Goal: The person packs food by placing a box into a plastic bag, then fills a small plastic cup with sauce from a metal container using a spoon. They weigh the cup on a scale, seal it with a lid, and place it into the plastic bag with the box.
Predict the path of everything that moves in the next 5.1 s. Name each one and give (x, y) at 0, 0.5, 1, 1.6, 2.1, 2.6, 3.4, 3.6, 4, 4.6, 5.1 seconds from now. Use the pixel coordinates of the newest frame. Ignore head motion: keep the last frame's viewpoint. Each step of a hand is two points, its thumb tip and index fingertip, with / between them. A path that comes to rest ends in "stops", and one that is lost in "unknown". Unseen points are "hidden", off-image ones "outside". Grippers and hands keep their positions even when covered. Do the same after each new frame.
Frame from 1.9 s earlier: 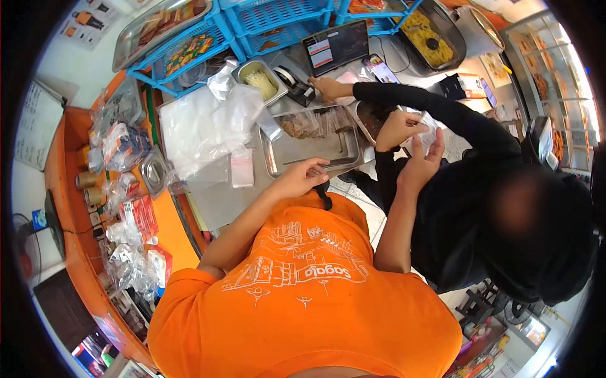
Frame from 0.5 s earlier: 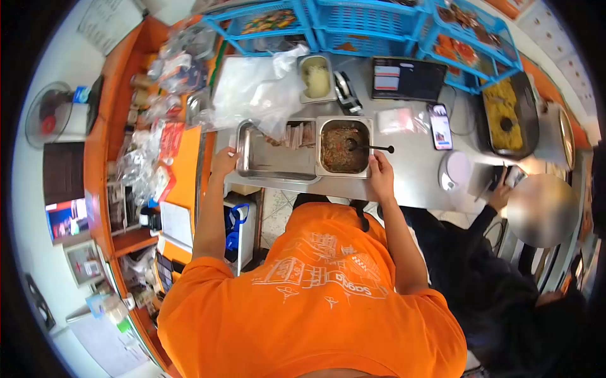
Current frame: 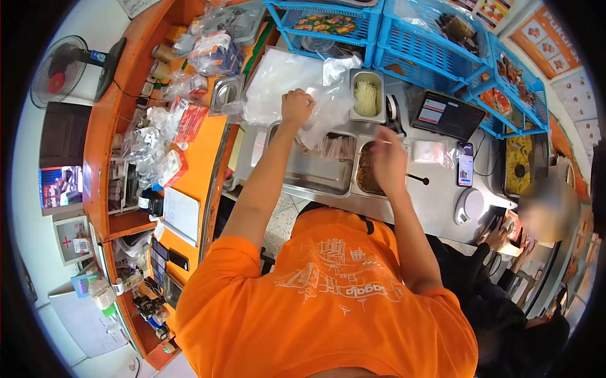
clear plastic carrier bag: (317, 112) (293, 108) (300, 85) (367, 109) (366, 116) (282, 121) (255, 145) (246, 167) (259, 155) (266, 137) (286, 112)
flat clear plastic bag: hidden hidden hidden hidden hidden (305, 84) (305, 93) (307, 68) (303, 70) (319, 74) (318, 69)
left hand: (314, 100)/(306, 94) (300, 90)/(300, 89) (310, 58)/(307, 54) (353, 82)/(351, 79) (301, 79)/(298, 74) (248, 113)/(238, 111) (232, 152)/(235, 138) (218, 164)/(226, 149) (239, 156)/(245, 138) (250, 138)/(257, 126) (282, 97)/(277, 75)
right hand: (378, 142)/(381, 131) (308, 91)/(315, 89) (322, 54)/(327, 54) (360, 101)/(367, 101) (405, 112)/(415, 108) (328, 114)/(331, 114) (325, 79)/(336, 74) (342, 50)/(348, 52) (332, 70)/(336, 63) (334, 80)/(338, 83) (339, 80)/(344, 81)

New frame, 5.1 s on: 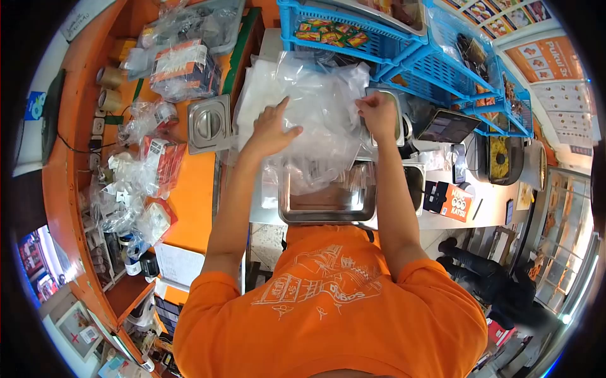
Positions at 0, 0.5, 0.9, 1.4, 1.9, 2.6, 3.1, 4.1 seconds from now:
clear plastic carrier bag: (312, 151) (337, 131) (339, 130) (319, 133) (342, 162) (486, 222) (461, 251) (448, 238)
orange Mang Katsu food box: (454, 202) (454, 202) (454, 202) (454, 202) (454, 202) (454, 202) (454, 202) (444, 181)
left hand: (300, 130)/(284, 100) (363, 93)/(360, 96) (352, 86)/(341, 83) (308, 128)/(294, 105) (306, 163)/(313, 132) (446, 215)/(456, 203) (458, 268)/(458, 273) (428, 250)/(434, 225)
right hand: (357, 103)/(362, 104) (366, 104)/(379, 113) (376, 98)/(379, 97) (353, 167)/(337, 158) (377, 158)/(406, 127) (502, 234)/(518, 218) (445, 249)/(443, 240) (472, 221)/(484, 184)

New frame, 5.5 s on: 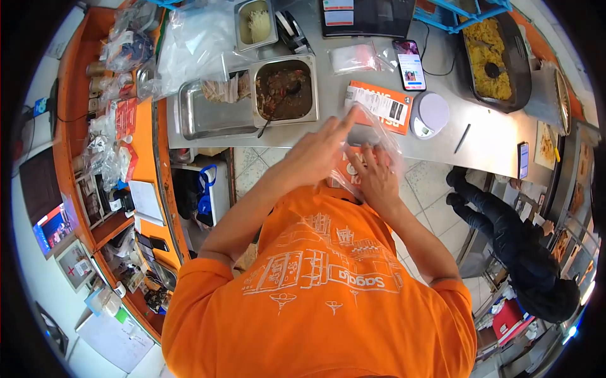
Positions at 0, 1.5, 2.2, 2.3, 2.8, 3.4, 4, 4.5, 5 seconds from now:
clear plastic carrier bag: (367, 156) (377, 143) (343, 149) (338, 154) (338, 154) (363, 144) (371, 131) (383, 168) (480, 169)
orange Mang Katsu food box: (358, 168) (350, 145) (355, 151) (357, 152) (355, 159) (366, 162) (368, 145) (384, 156) (424, 163)
orange food box with white label: (379, 106) (379, 106) (372, 97) (377, 101) (395, 89) (366, 147) (375, 133) (393, 142) (469, 160)
left hand: (327, 156)/(349, 107) (322, 135)/(335, 105) (295, 130)/(290, 111) (291, 130)/(292, 112) (309, 129)/(292, 82) (321, 125)/(295, 60) (378, 132)/(384, 130) (338, 79)/(336, 91) (417, 150)/(429, 151)
right hand: (364, 174)/(349, 145) (432, 173)/(428, 167) (364, 104)/(352, 86) (362, 111)/(345, 89) (383, 88)/(395, 52) (343, 164)/(340, 126) (366, 182)/(414, 139) (372, 168)/(378, 162) (499, 149)/(510, 120)

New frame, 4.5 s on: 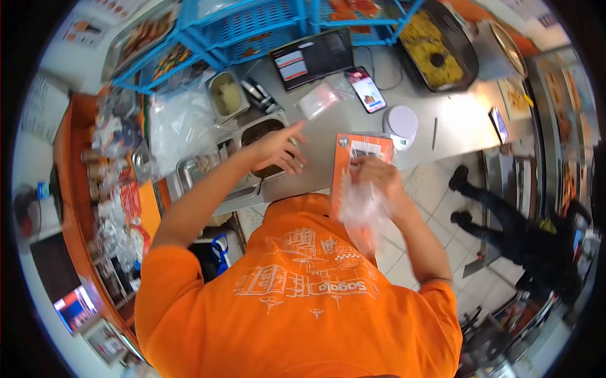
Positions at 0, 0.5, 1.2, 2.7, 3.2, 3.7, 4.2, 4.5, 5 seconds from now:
clear plastic carrier bag: (363, 184) (441, 150) (370, 126) (355, 120) (346, 109) (355, 123) (365, 138) (359, 134) (355, 138)
orange Mang Katsu food box: (362, 175) (395, 169) hidden hidden hidden hidden hidden hidden hidden
orange food box with white label: (363, 161) (430, 148) (372, 135) (362, 125) (358, 118) (362, 130) (367, 142) (361, 137) (357, 147)
left hand: (305, 126)/(308, 136) (390, 160)/(401, 157) (362, 124)/(362, 118) (361, 157)/(357, 150) (365, 150)/(362, 146) (355, 148)/(352, 140) (356, 148)/(350, 141) (351, 146)/(346, 139) (351, 144)/(342, 138)
right hand: (354, 188)/(357, 181) (435, 125)/(440, 98) (377, 125)/(350, 113) (227, 96)/(227, 95) (229, 89)/(232, 90) (227, 108)/(229, 106) (202, 78)/(206, 73) (558, 291)/(529, 286) unknown

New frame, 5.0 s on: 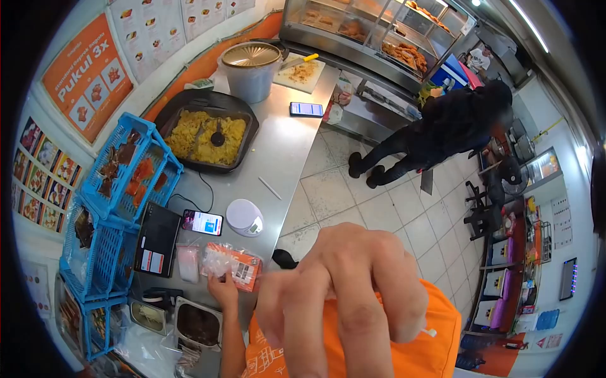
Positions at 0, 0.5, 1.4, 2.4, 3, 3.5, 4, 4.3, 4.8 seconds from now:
clear plastic carrier bag: (227, 265) (226, 268) (234, 273) (215, 265) (212, 262) (211, 262) (216, 263) stops
orange food box with white label: (235, 266) (233, 270) (244, 277) (234, 273) (232, 274) (228, 268) stops
left hand: (229, 272)/(221, 273) (224, 273)/(219, 274) (219, 267)/(215, 266) (222, 270)/(211, 270) (210, 266)/(204, 266) (209, 270)/(203, 270) (216, 250)/(207, 249) (226, 242)/(216, 241) (228, 237)/(216, 237)
right hand: (418, 332)/(423, 355) (490, 228)/(496, 251) (229, 266)/(226, 265) (229, 263)/(231, 262) (229, 265)/(224, 262) (224, 277)/(219, 273) (222, 268)/(219, 268) (224, 277)/(220, 270) (219, 277)/(217, 272)

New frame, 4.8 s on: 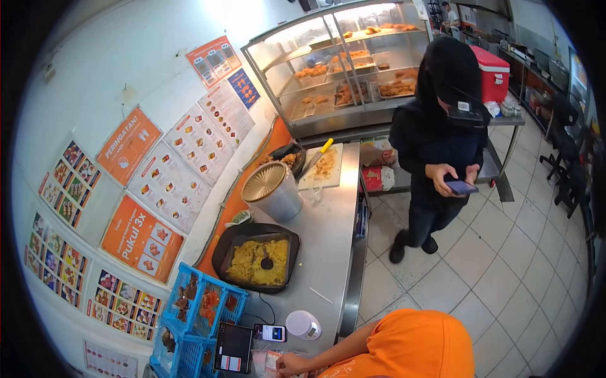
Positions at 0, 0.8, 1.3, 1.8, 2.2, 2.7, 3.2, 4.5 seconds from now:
clear plastic carrier bag: (279, 364) (283, 366) (293, 365) (272, 365) outside hidden hidden hidden
orange food box with white label: (284, 366) (301, 370) (307, 367) (289, 366) outside hidden hidden outside
left hand: (280, 346)/(273, 346) (275, 358)/(269, 359) (287, 355)/(282, 353) (288, 367)/(278, 367) (293, 368)/(286, 370) outside unknown
right hand: (281, 373)/(281, 370) (291, 369)/(289, 366) (291, 361)/(292, 358) (292, 356)/(295, 354) (289, 371)/(282, 361) outside outside (282, 335)/(281, 336)

